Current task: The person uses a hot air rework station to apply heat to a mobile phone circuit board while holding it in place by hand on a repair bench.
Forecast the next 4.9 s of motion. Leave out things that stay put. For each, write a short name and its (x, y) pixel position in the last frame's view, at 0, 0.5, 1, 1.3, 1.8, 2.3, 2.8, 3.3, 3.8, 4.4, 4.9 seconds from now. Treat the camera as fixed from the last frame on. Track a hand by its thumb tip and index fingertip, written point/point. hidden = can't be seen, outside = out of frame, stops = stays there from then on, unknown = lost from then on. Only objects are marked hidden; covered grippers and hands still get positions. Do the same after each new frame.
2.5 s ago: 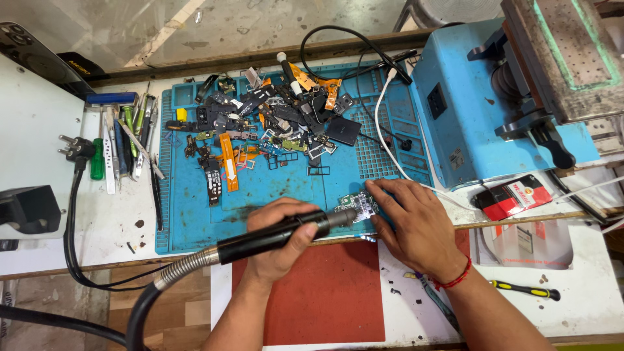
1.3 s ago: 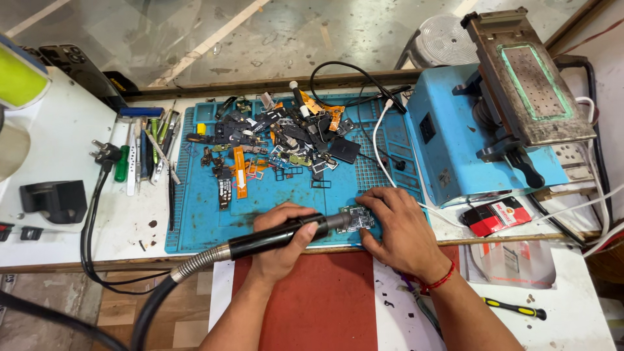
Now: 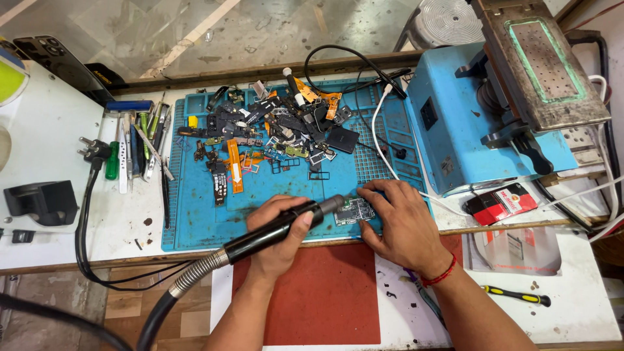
black hot air gun with hose: (273, 233) (269, 231) (272, 232) (276, 236) (277, 236) (278, 239) (276, 236) (275, 235) (253, 246) (265, 238) (262, 237)
left hand: (311, 215)/(306, 204) (304, 211)/(299, 199) (306, 213)/(302, 201) (314, 223)/(311, 207) (316, 224)/(313, 210) (318, 228)/(315, 212) (316, 224)/(312, 210) (313, 221)/(309, 206) (291, 229)/(290, 217) (304, 226)/(302, 212) (300, 222)/(297, 209)

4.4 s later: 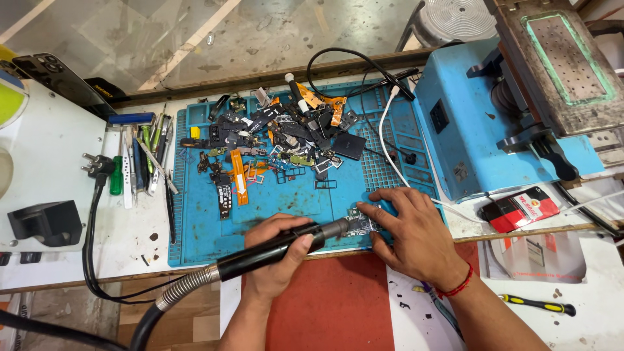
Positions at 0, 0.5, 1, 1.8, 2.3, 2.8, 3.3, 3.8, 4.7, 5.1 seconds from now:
black hot air gun with hose: (271, 252) (267, 250) (267, 248) (273, 254) (272, 252) (268, 223) (252, 234) (260, 233) (253, 222) (260, 226)
left hand: (310, 238)/(308, 223) (306, 234)/(303, 219) (303, 230)/(301, 217) (314, 241)/(311, 225) (310, 240)/(308, 228) (302, 210)/(311, 207) (290, 220)/(297, 218) (300, 224)/(303, 216) (292, 199)/(293, 202) (303, 216)/(303, 211)

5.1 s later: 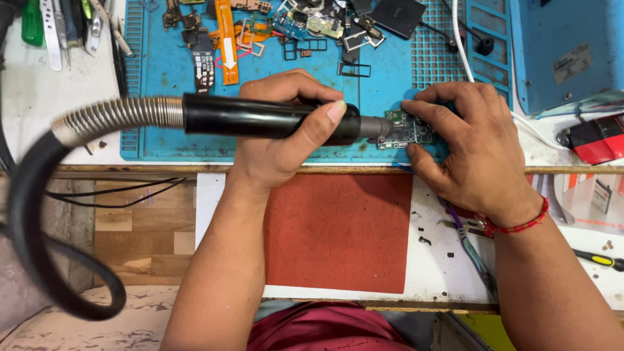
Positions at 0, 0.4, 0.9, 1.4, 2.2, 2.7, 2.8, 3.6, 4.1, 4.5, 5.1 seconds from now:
black hot air gun with hose: (271, 119) (254, 104) (255, 111) (258, 115) (260, 119) (262, 119) (274, 127) (274, 131) (268, 134) stops
left hand: (340, 109)/(336, 105) (318, 84)/(319, 89) (318, 90)/(318, 88) (325, 98)/(327, 93) (327, 100)/(324, 94) (327, 101)/(327, 93) (341, 127)/(338, 111) (342, 129)/(339, 117) (338, 131)/(337, 117) (337, 125)/(335, 112) (338, 139)/(336, 122)

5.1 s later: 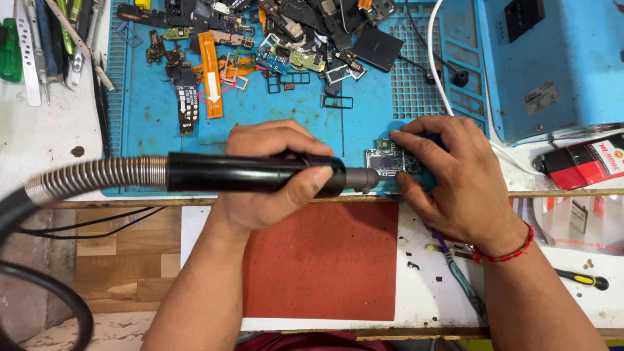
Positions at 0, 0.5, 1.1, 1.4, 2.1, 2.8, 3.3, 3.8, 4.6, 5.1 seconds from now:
left hand: (324, 176)/(321, 157) (321, 158)/(320, 146) (326, 181)/(323, 159) (325, 165)/(319, 152) (322, 154)/(317, 143) (322, 154)/(317, 140) (321, 152)/(317, 141) (333, 170)/(327, 154) (328, 171)/(322, 153) (333, 179)/(327, 157)

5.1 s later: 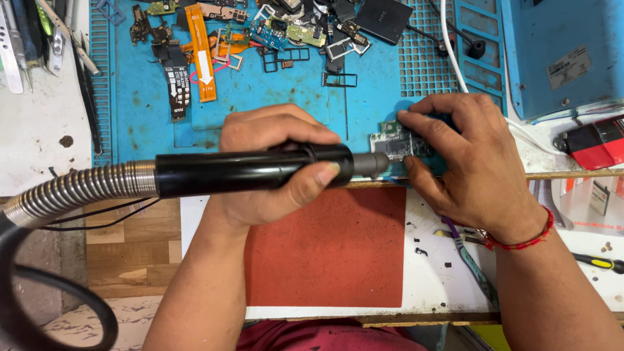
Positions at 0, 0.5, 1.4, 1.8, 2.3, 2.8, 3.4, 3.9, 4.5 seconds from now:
black hot air gun with hose: (253, 171) (257, 168) (249, 173) (246, 169) (232, 167) (235, 159) (242, 163) (240, 159) (237, 150)
left hand: (333, 166)/(326, 141) (336, 159)/(326, 140) (332, 162)/(323, 137) (329, 163)/(322, 144) (316, 157)/(316, 141) (312, 140)/(310, 123) (318, 143)/(313, 128) (314, 138)/(310, 122) (316, 131)/(313, 119)

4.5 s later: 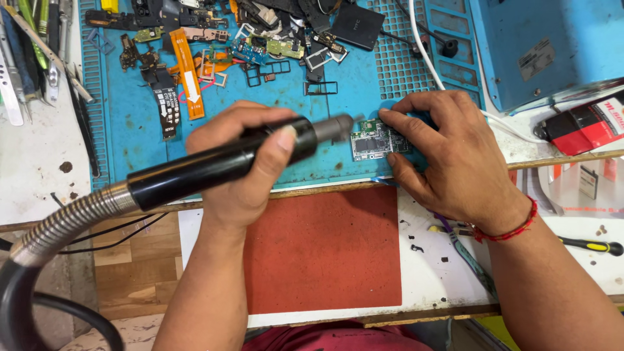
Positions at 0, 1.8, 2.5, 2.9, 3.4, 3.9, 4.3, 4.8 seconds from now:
black hot air gun with hose: (222, 164) (216, 158) (231, 164) (230, 167) (220, 164) (217, 163) (234, 176) (224, 168)
left hand: (295, 141)/(294, 129) (293, 137)/(292, 125) (299, 140)/(295, 129) (299, 144)/(296, 133) (291, 141)/(291, 130) (289, 139)/(289, 127) (305, 153)/(302, 136) (296, 147)/(295, 130)

